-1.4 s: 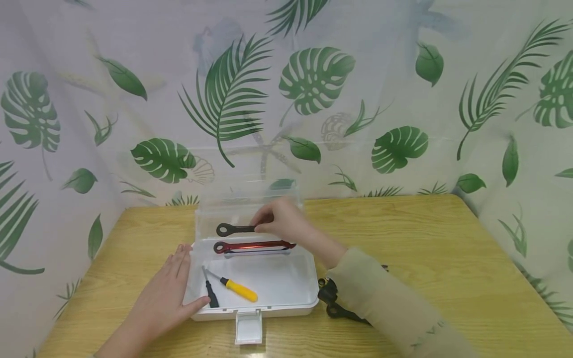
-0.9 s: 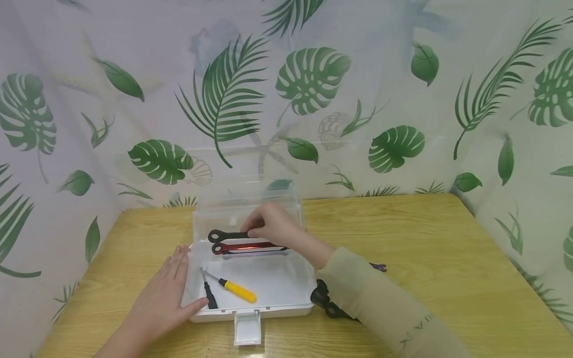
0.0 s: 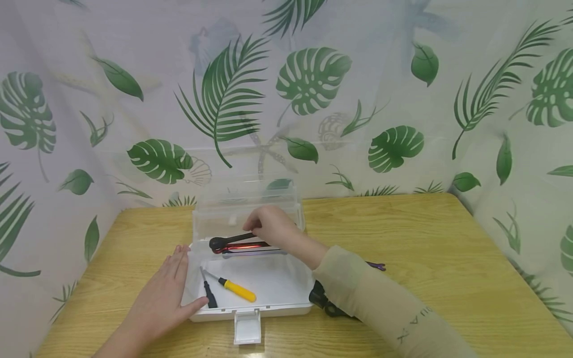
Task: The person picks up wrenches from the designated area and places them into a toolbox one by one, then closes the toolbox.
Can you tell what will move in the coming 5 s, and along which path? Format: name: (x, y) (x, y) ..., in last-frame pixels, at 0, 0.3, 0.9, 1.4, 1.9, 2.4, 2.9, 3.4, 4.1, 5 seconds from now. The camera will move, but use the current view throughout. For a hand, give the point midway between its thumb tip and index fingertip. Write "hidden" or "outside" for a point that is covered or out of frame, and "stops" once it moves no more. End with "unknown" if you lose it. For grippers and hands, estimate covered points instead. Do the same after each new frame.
small purple wrench: (375, 266) (375, 266) (375, 266) (375, 266) (375, 266) (375, 266) (375, 266) (375, 266) (354, 259) (355, 260)
right hand: (261, 227) (262, 226) (266, 226) (276, 222) (295, 217) (324, 216) (346, 222) (359, 234) (360, 251) (360, 257)

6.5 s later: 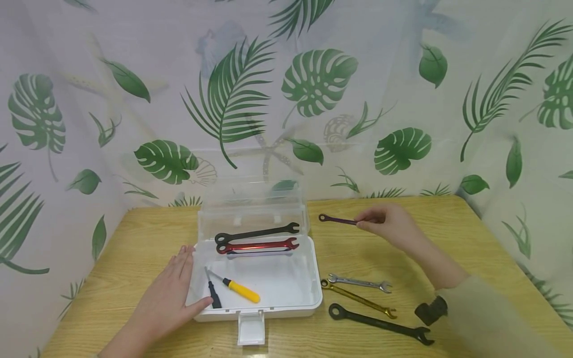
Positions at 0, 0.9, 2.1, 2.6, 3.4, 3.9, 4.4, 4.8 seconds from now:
small purple wrench: (352, 222) (304, 215) (261, 245) stops
right hand: (358, 220) (318, 214) (281, 238) (277, 241) (280, 236) (299, 231) (322, 235) (338, 245)

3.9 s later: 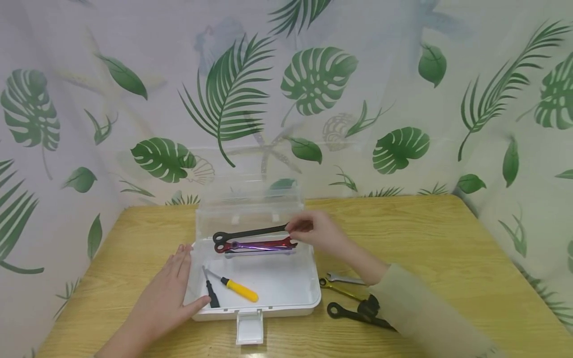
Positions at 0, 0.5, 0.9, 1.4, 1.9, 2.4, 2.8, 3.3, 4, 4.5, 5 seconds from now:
small silver wrench: (354, 280) (354, 280) (354, 280) (354, 280) (354, 280) (358, 280) (359, 281) (359, 279) (355, 264) (335, 241) (306, 230)
right hand: (298, 230) (321, 234) (337, 244) (352, 255) (363, 265) (363, 274) (362, 276) (363, 277) (360, 259) (342, 237) (318, 227)

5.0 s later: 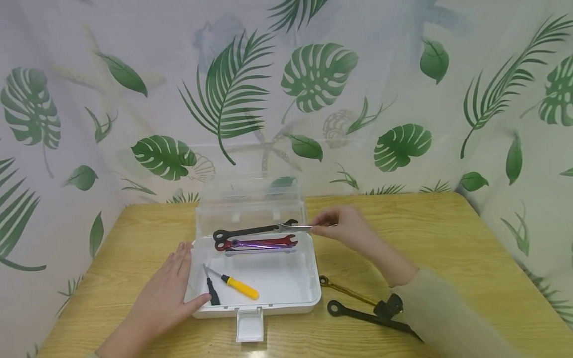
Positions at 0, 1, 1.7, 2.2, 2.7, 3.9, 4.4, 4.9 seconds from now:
small silver wrench: (306, 228) (268, 228) (258, 234) stops
right hand: (318, 225) (283, 226) (274, 229) (274, 227) (280, 224) (327, 228) (347, 235) (357, 246)

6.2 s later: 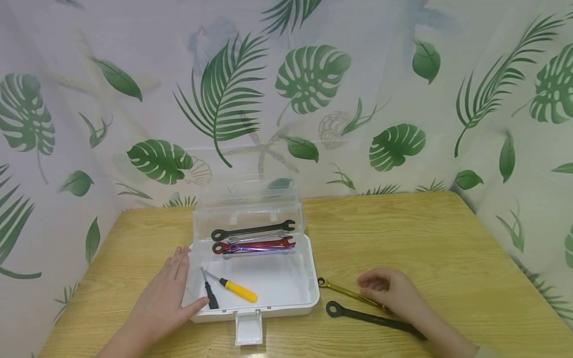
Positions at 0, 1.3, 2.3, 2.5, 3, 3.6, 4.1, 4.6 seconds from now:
gold combination wrench: (355, 295) (356, 296) (359, 272) (361, 262) (350, 241) (323, 229) (295, 228) (274, 234)
right hand: (361, 279) (362, 290) (365, 267) (366, 258) (358, 239) (332, 225) (308, 225) (289, 229)

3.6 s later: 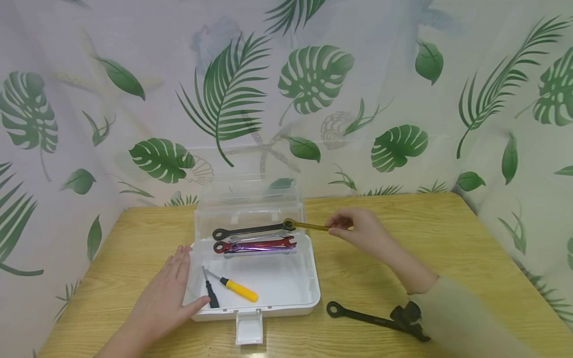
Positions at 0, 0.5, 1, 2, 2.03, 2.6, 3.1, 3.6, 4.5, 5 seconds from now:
gold combination wrench: (324, 229) (297, 228) (275, 233) (253, 239) stops
right hand: (333, 225) (309, 225) (291, 229) (270, 233) (270, 233) (266, 231) (270, 229) (285, 230) (319, 238) (337, 246)

